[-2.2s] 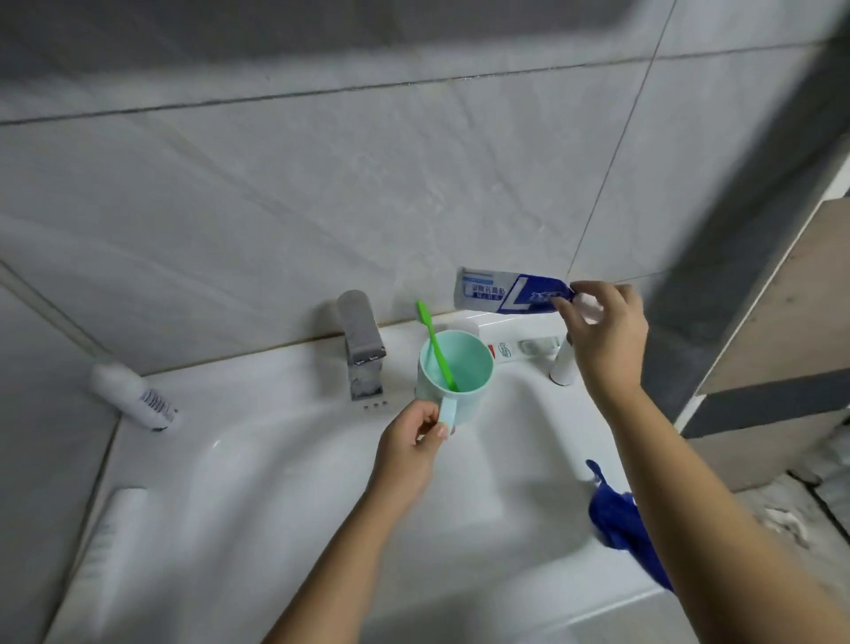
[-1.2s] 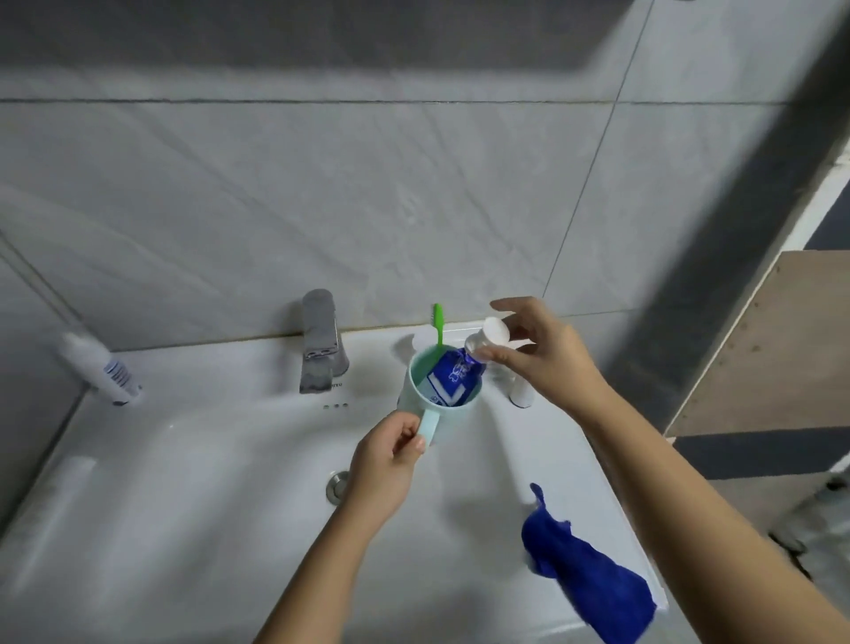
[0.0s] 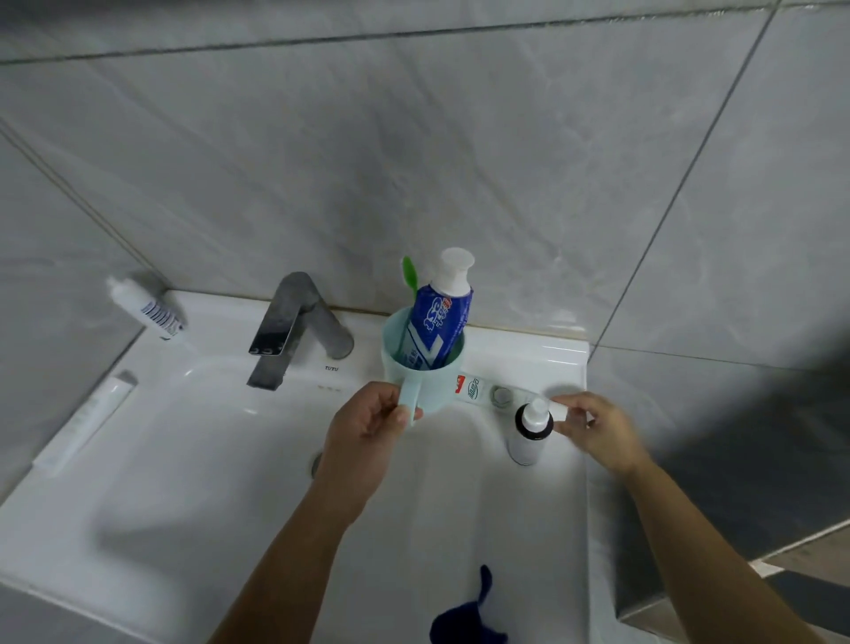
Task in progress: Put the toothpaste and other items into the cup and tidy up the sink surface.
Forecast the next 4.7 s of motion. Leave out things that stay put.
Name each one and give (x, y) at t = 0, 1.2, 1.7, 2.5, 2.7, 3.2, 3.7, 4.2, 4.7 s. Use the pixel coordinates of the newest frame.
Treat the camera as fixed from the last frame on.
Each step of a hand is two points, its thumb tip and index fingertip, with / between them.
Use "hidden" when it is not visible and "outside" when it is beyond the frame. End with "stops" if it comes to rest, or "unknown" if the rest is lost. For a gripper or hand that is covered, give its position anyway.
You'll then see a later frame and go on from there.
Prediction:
mint green cup: (420, 365) (448, 393) (361, 439) outside outside outside (126, 331) (157, 307) (155, 312)
blue toothpaste tube: (437, 319) (475, 306) (385, 357) outside outside (43, 402) (160, 294) (190, 279) (193, 279)
white and green toothpaste tube: (502, 396) (520, 317) (397, 388) outside outside (69, 417) (174, 305) (197, 297) (199, 296)
green toothbrush: (412, 283) (450, 285) (367, 326) outside outside (2, 384) (136, 277) (168, 263) (165, 263)
left hand: (405, 408)/(417, 404) (423, 417)/(436, 419) (363, 462)/(371, 467) outside outside (50, 493)/(55, 486) (160, 365)/(161, 355) (182, 345)/(192, 342) (120, 340)/(108, 331)
right hand: (554, 428)/(552, 404) (617, 285)/(635, 237) (408, 383)/(403, 354) (109, 606)/(112, 578) (82, 587)/(82, 561) (172, 422)/(180, 403) (209, 342)/(222, 330) (220, 331)/(233, 317) (155, 323)/(159, 306)

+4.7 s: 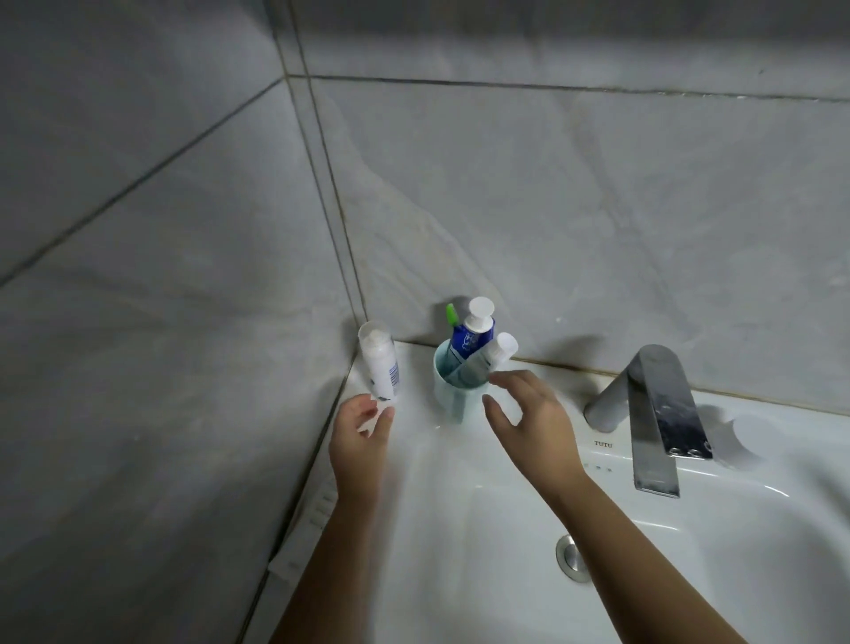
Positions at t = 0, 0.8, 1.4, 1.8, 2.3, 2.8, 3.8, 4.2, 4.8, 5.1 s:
mint green cup: (461, 382) (461, 382) (461, 382) (461, 382) (461, 382) (461, 382) (461, 382) (461, 382) (394, 368) (387, 367)
blue toothpaste tube: (469, 337) (469, 337) (469, 337) (469, 337) (469, 337) (469, 337) (469, 337) (469, 337) (391, 324) (383, 324)
white and green toothpaste tube: (483, 363) (483, 363) (483, 363) (483, 363) (483, 363) (483, 363) (483, 363) (483, 363) (411, 340) (403, 338)
green toothbrush: (453, 320) (453, 320) (453, 320) (453, 320) (453, 320) (453, 320) (453, 320) (453, 320) (371, 311) (364, 309)
tall white bottle with clear cap and blue text: (380, 361) (380, 361) (402, 148) hidden outside outside outside hidden hidden hidden
white cosmetic tube with orange print: (303, 534) (303, 534) (303, 534) (303, 534) (303, 534) (303, 534) (303, 534) (303, 534) (303, 534) (334, 501)
left hand: (389, 410)/(375, 399) (395, 378)/(371, 357) (447, 114)/(369, 24) unknown
right hand: (488, 401)/(486, 378) (482, 374)/(479, 354) (612, 249)/(602, 213) outside outside outside (526, 374)/(524, 351) (471, 394)/(502, 363) (396, 371)/(421, 343) (407, 396)/(432, 367)

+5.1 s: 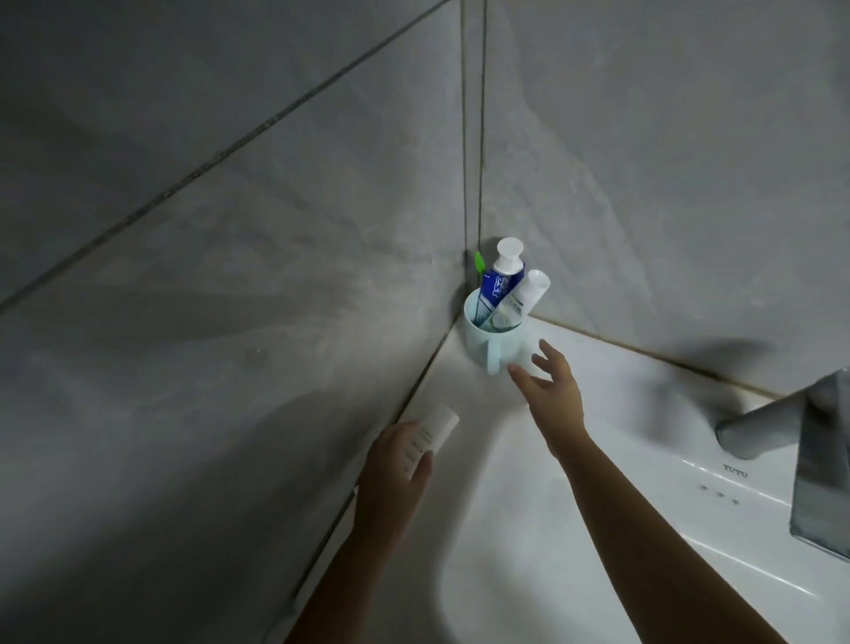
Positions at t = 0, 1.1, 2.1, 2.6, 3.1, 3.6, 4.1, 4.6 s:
white cosmetic tube with orange print: (420, 447) (520, 486) (601, 391) (608, 379) (625, 347) (626, 349) stops
left hand: (431, 450)/(419, 427) (516, 464)/(512, 444) (577, 386)/(597, 369) (591, 368)/(609, 368) (547, 380)/(556, 366) (536, 396)/(533, 380) (554, 409)/(548, 391) (831, 554)/(830, 526)
right hand: (511, 363)/(541, 339) (585, 474)/(603, 441) (655, 440)/(676, 406) (616, 404)/(609, 380) (641, 345)/(653, 344) (652, 334)/(662, 336) (659, 365)/(683, 343) outside

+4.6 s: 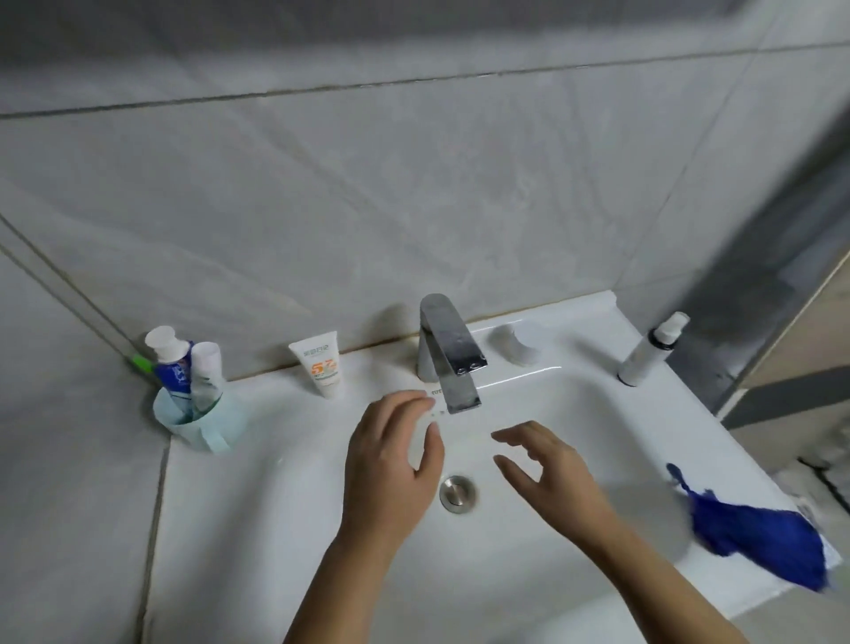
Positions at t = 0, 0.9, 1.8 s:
small spray bottle with black collar: (651, 351) (635, 352) (566, 314)
left hand: (428, 419)/(430, 402) (565, 373)/(545, 355) (538, 341)/(511, 312)
right hand: (494, 458)/(487, 440) (647, 340)/(660, 322) (577, 308)/(583, 284)

